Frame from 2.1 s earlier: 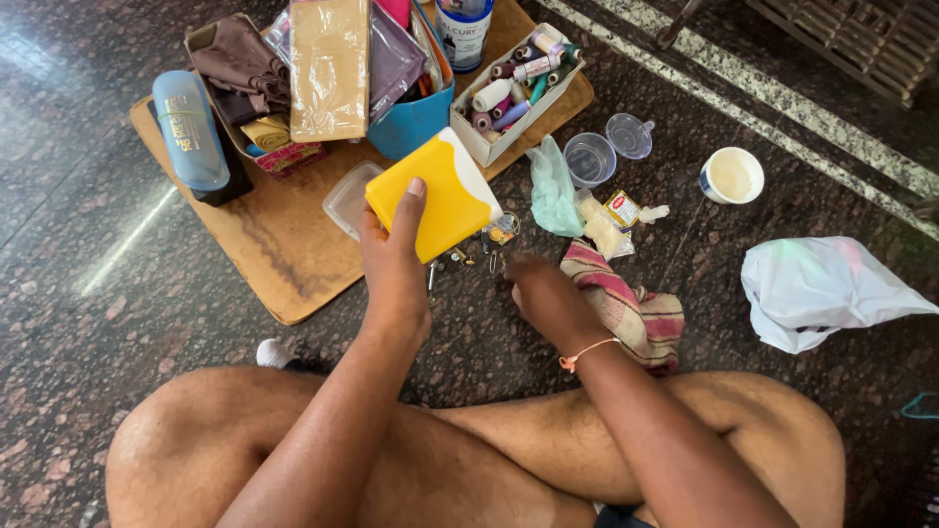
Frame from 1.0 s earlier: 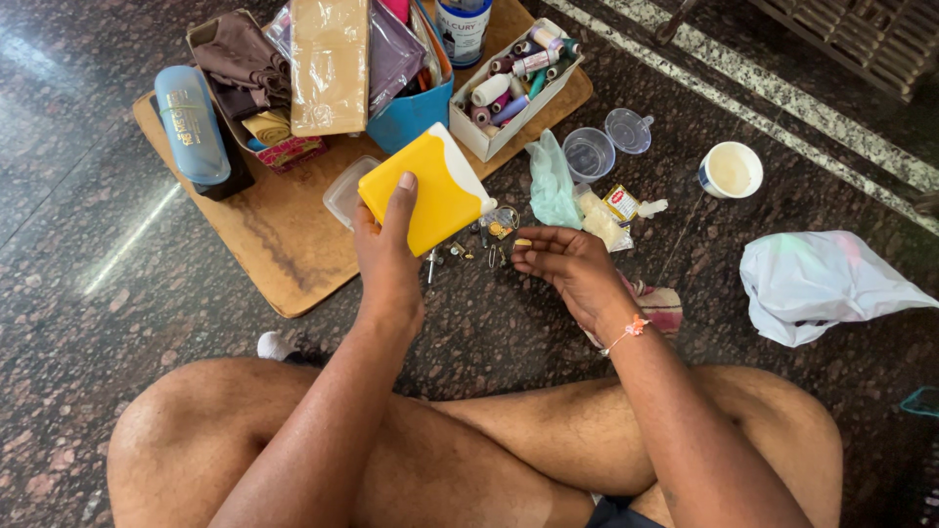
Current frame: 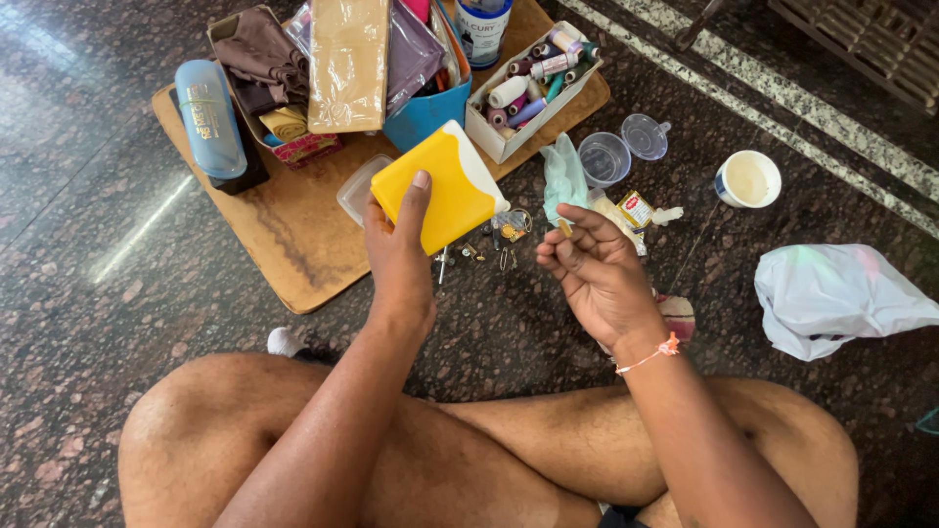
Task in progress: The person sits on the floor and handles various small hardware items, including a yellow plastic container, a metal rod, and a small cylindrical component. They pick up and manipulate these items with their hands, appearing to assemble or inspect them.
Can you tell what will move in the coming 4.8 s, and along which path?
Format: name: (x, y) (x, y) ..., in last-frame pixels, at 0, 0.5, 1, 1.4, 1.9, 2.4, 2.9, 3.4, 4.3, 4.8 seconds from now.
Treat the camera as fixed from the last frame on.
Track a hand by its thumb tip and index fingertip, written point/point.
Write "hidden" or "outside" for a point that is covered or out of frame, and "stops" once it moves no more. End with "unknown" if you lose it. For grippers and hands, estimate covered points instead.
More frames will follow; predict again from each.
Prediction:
yellow and white plastic container: (440, 186) (442, 185) (445, 186) (448, 190) (453, 192) (451, 190) (453, 191) (488, 207) (734, 240) (717, 235)
left hand: (416, 179)/(409, 170) (419, 180)/(411, 169) (422, 179)/(412, 169) (429, 182)/(414, 169) (434, 184)/(419, 173) (434, 182)/(419, 170) (435, 183)/(419, 170) (475, 196)/(471, 185) (466, 233)/(450, 231) (513, 304)/(489, 283)
right hand: (565, 247)/(562, 210) (570, 243)/(567, 204) (564, 246)/(568, 213) (565, 243)/(566, 210) (570, 245)/(564, 209) (581, 232)/(573, 204) (588, 222)/(579, 220) (517, 257)/(516, 258) (713, 265)/(727, 257) (559, 262)/(551, 256)

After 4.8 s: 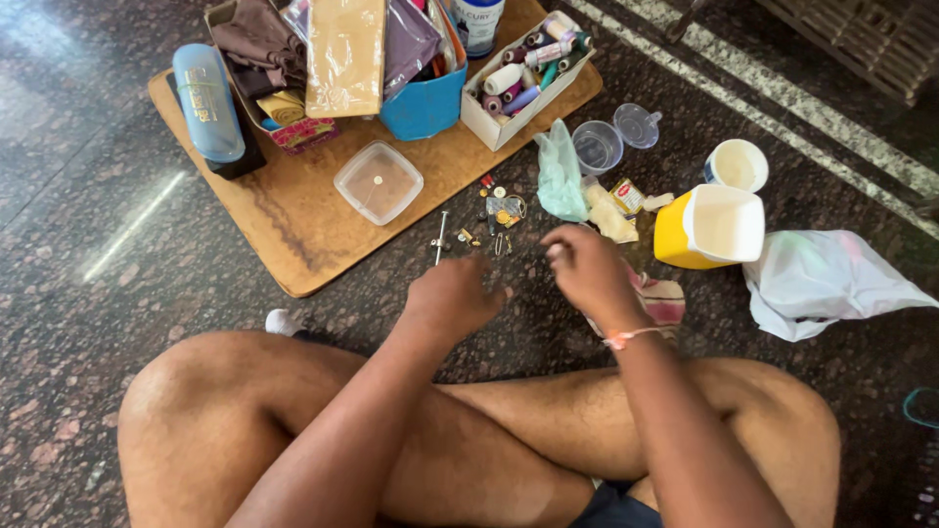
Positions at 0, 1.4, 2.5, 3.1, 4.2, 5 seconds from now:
small black connector with metal tip: hidden (522, 245) (536, 228) (538, 222) hidden hidden
pink and beige striped cloth: (654, 302) (654, 302) (654, 302) (654, 302) (599, 292) (534, 319)
left hand: (510, 294)/(487, 274) (527, 266)/(522, 225) (538, 243)/(536, 218) (529, 235)/(533, 210) (484, 207)/(479, 208) (515, 271)/(518, 267)
right hand: (556, 255)/(547, 248) (535, 259)/(535, 244) (552, 238)/(556, 219) (557, 230)/(549, 217) (591, 245)/(611, 223) (516, 287)/(516, 262)

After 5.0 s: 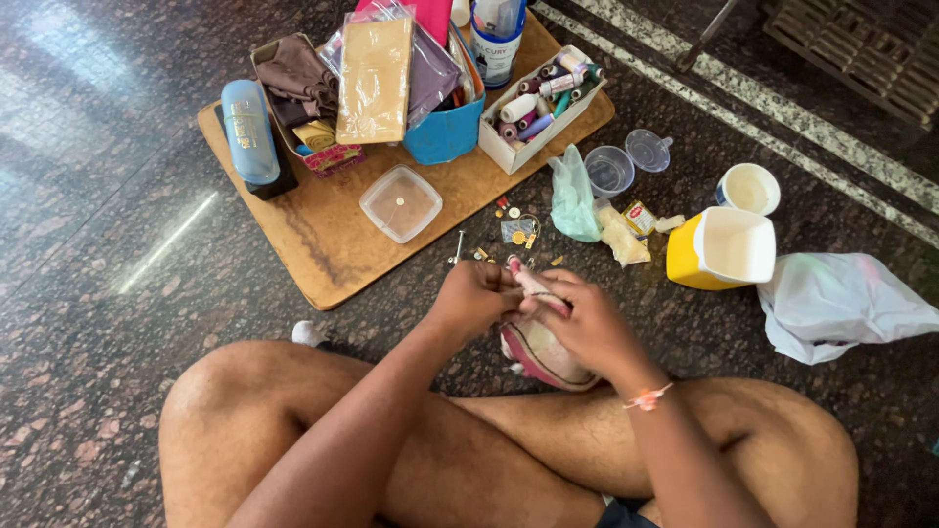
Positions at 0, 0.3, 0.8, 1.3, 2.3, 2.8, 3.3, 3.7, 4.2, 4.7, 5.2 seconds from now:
small black connector with metal tip: hidden hidden hidden hidden (503, 261) (515, 259) (528, 256) (517, 248) (522, 245) hidden hidden
pink and beige striped cloth: (543, 342) (537, 342) (528, 329) (527, 323) (551, 310) (530, 319) (556, 300) (533, 329) (521, 360) (534, 316) (527, 328)
left hand: (526, 295)/(528, 291) (528, 294)/(532, 295) (521, 281)/(524, 287) (511, 281)/(512, 275) (502, 269)/(507, 260) (512, 269)/(514, 256) (516, 253)/(516, 255) (509, 250)/(518, 232) (518, 259)/(522, 237) (520, 277)/(538, 257) (523, 283)/(526, 268)
right hand: (526, 311)/(526, 286) (533, 307)/(532, 293) (528, 279)/(532, 275) (548, 290)/(540, 270) (571, 261)/(567, 274) (528, 277)/(526, 257) (524, 285)/(516, 261) (541, 284)/(539, 277) (527, 314)/(516, 318) (553, 263)/(544, 262) (544, 285)/(542, 279)

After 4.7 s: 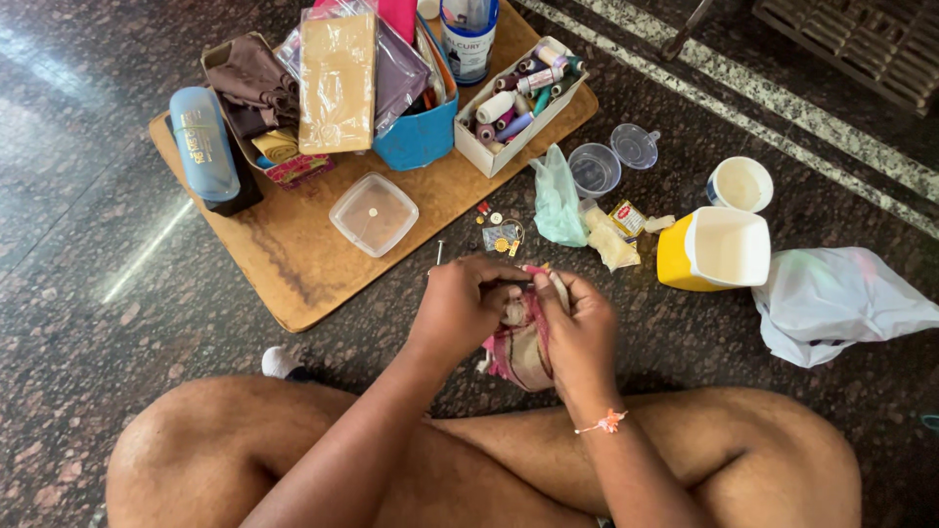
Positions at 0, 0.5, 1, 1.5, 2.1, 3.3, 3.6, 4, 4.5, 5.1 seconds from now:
small black connector with metal tip: hidden hidden hidden hidden (497, 257) (512, 288) (509, 288) (504, 288) (503, 282) (502, 276)
pink and beige striped cloth: (521, 340) (515, 349) (509, 366) (512, 352) (514, 328) (529, 333) (527, 330) (536, 326) (550, 319) (522, 322)
left hand: (505, 293)/(523, 271) (509, 299)/(512, 282) (508, 318)/(505, 302) (494, 298)/(496, 291) (491, 265)/(491, 251) (487, 289)/(499, 287) (485, 293)/(495, 289) (479, 297)/(489, 290) (482, 283)/(494, 280) (497, 281)/(504, 261)
right hand: (540, 276)/(531, 274) (532, 298)/(530, 291) (525, 309)/(517, 301) (517, 301)/(514, 290) (552, 299)/(559, 282) (539, 278)/(556, 266) (519, 293)/(534, 285) (516, 296)/(529, 295) (506, 317)/(511, 313) (536, 284)/(542, 278)

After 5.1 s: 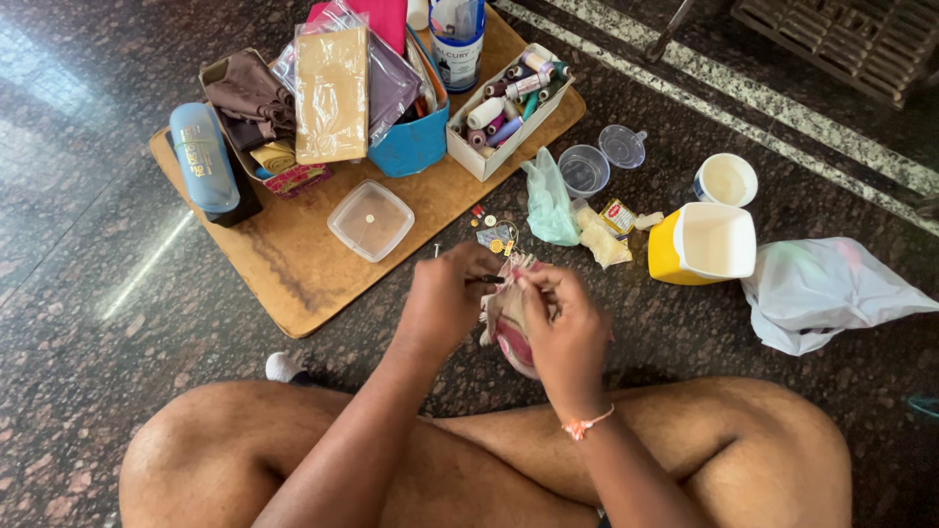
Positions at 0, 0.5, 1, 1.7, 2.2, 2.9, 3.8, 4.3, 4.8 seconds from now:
small black connector with metal tip: (491, 279) (506, 272) (510, 279) hidden hidden (501, 292) (729, 226) (673, 197) (631, 173)
pink and beige striped cloth: (512, 323) (521, 313) (520, 313) (518, 323) (492, 358) (510, 359) stops
left hand: (487, 284)/(493, 265) (500, 267)/(495, 262) (501, 288)/(499, 277) (471, 269)/(473, 256) (474, 275)/(475, 264) (490, 301)/(497, 284) (485, 350)/(488, 343) (494, 340)/(494, 334) (498, 342)/(498, 324)
right hand: (524, 285)/(530, 279) (513, 285)/(526, 277) (520, 290)/(534, 282) (508, 327)/(553, 268) (523, 362)/(551, 322) (507, 293)/(503, 287) (741, 229)/(753, 225) (659, 201)/(663, 190) (613, 184)/(618, 171)

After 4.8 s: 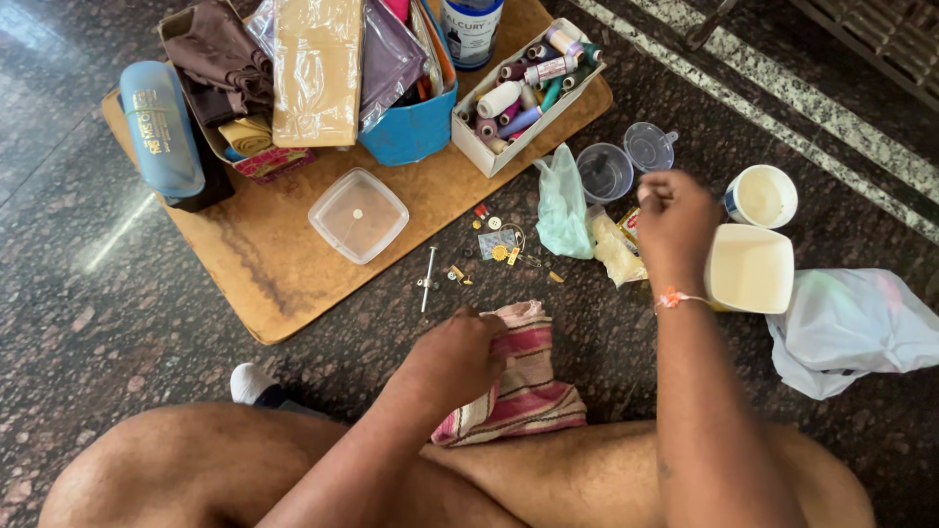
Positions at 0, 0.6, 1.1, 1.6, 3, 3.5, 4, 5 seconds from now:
small black connector with metal tip: (660, 185) (611, 151) (604, 299) hidden hidden hidden hidden hidden
clear round cup with attached lid: (603, 172) (619, 159) (610, 302) (603, 286) (618, 288) stops
gold trinket with small plastic packet: (500, 246) (500, 246) (500, 246) (500, 246) (500, 246) (513, 266) (522, 257) (506, 269)
left hand: (499, 360)/(500, 339) (495, 355)/(492, 338) (498, 352)/(493, 322) (503, 349)/(494, 319) (482, 336)/(474, 315) (503, 336)/(488, 313) (472, 278)/(487, 260) (478, 272)/(485, 240)
right hand: (634, 192)/(641, 178) (620, 194)/(625, 186) (592, 322)/(599, 335) (592, 304)/(594, 308) (539, 295)/(545, 273) (520, 279)/(515, 260) (526, 275)/(534, 273) (512, 291)/(516, 288)

